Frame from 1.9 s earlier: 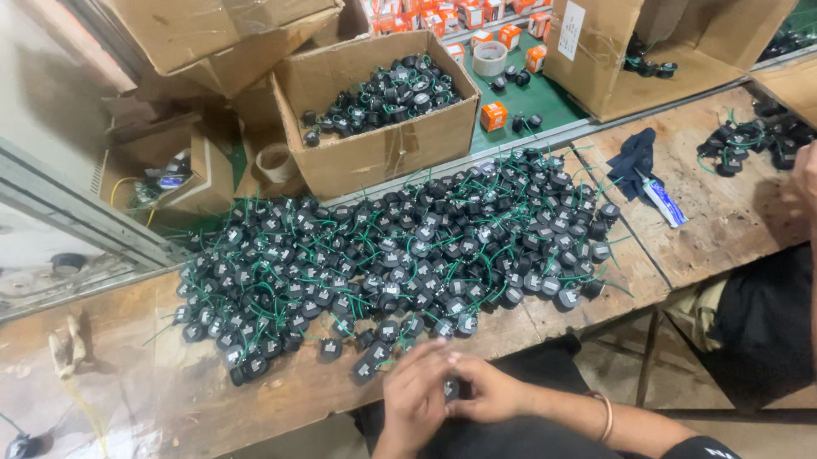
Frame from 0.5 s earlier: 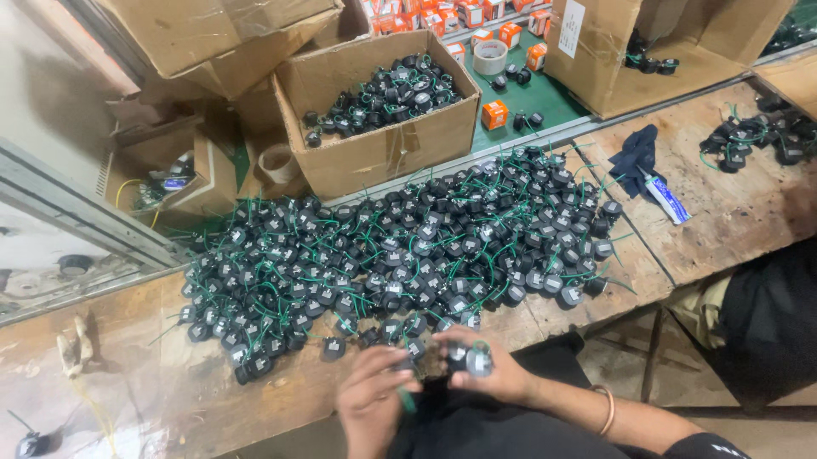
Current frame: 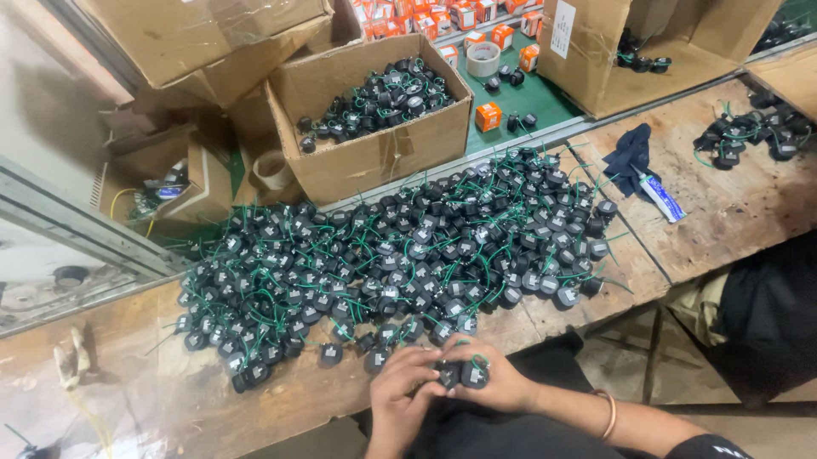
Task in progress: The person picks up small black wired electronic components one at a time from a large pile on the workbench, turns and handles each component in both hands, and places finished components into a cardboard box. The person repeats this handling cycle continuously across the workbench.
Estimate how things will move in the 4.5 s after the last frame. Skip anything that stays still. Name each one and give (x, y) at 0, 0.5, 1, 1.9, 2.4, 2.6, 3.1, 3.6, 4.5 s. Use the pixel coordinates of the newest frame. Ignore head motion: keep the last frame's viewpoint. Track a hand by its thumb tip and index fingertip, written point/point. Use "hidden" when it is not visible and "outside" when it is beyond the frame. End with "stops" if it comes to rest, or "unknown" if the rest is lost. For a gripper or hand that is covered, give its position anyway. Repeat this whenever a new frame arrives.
bunch of black wired components: (465, 372) (441, 261) hidden hidden hidden hidden hidden hidden hidden
round black component with green wire: (329, 354) (329, 354) (328, 373) (454, 376) (459, 382) (464, 378) (461, 375) (461, 369) (462, 385)
small black wired component: (364, 343) (364, 343) (364, 343) (364, 343) (364, 343) (364, 343) (348, 353) (360, 353) (447, 390)
left hand: (441, 385)/(430, 378) (327, 367)/(315, 366) (338, 357)/(325, 355) (435, 380)/(432, 371) (397, 363)/(384, 364) (369, 352)/(350, 340) (350, 359)/(339, 343) (359, 355)/(355, 346) (448, 377)/(429, 378)
right hand: (449, 401)/(442, 367) (446, 261)/(433, 247) (397, 93)/(393, 81) (452, 392)/(441, 370) (444, 399)/(449, 374) (446, 390)/(445, 371) (445, 391)/(438, 371) (446, 389)/(439, 363) (447, 402)/(449, 386)

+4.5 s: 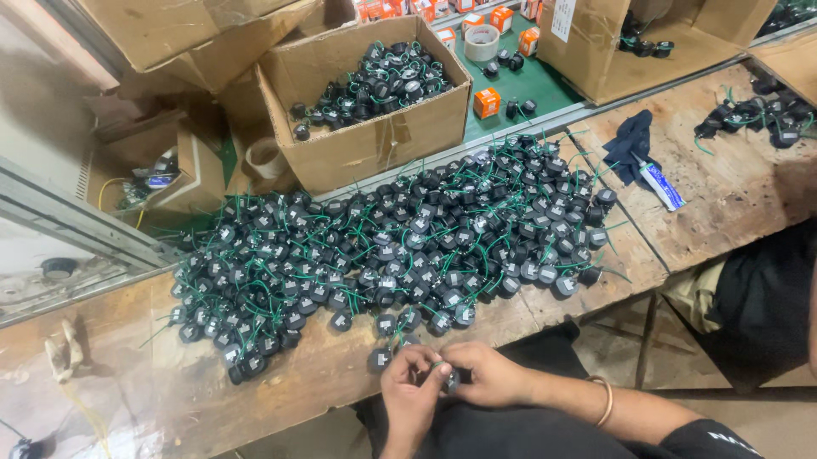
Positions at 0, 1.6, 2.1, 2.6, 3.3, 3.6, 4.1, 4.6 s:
round black component with green wire: (461, 375) (480, 349) (474, 340) (473, 344) (480, 360) (473, 361) (482, 362) (481, 364)
right hand: (445, 391)/(447, 376) (467, 362)/(465, 348) (462, 351)/(459, 337) (463, 353)/(463, 343) (468, 370)/(464, 358) (463, 370)/(460, 358) (472, 368)/(470, 357) (472, 369)/(470, 359)

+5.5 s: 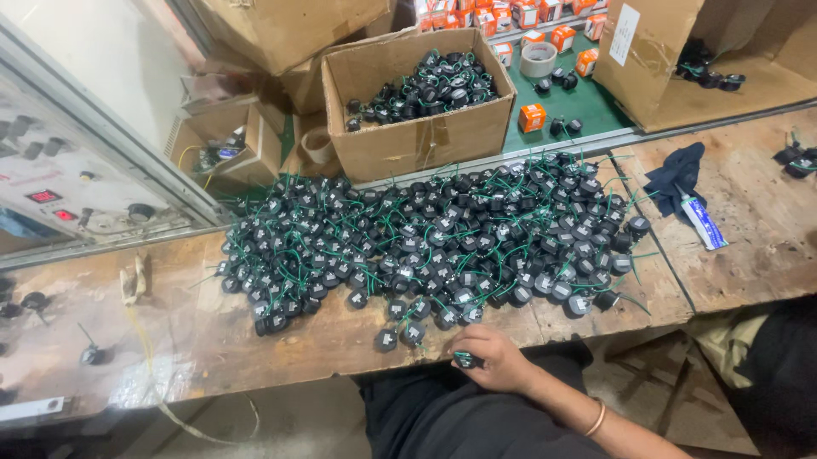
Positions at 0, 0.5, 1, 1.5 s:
round black component with green wire: (386, 339) (386, 339) (424, 351) (464, 363)
left hand: (314, 408)/(301, 392) (359, 346)/(343, 323) (362, 332)/(363, 322) (469, 342)/(466, 338)
right hand: (456, 363)/(453, 353) (442, 365)/(426, 345) (454, 373)/(450, 357) (456, 379)/(451, 348)

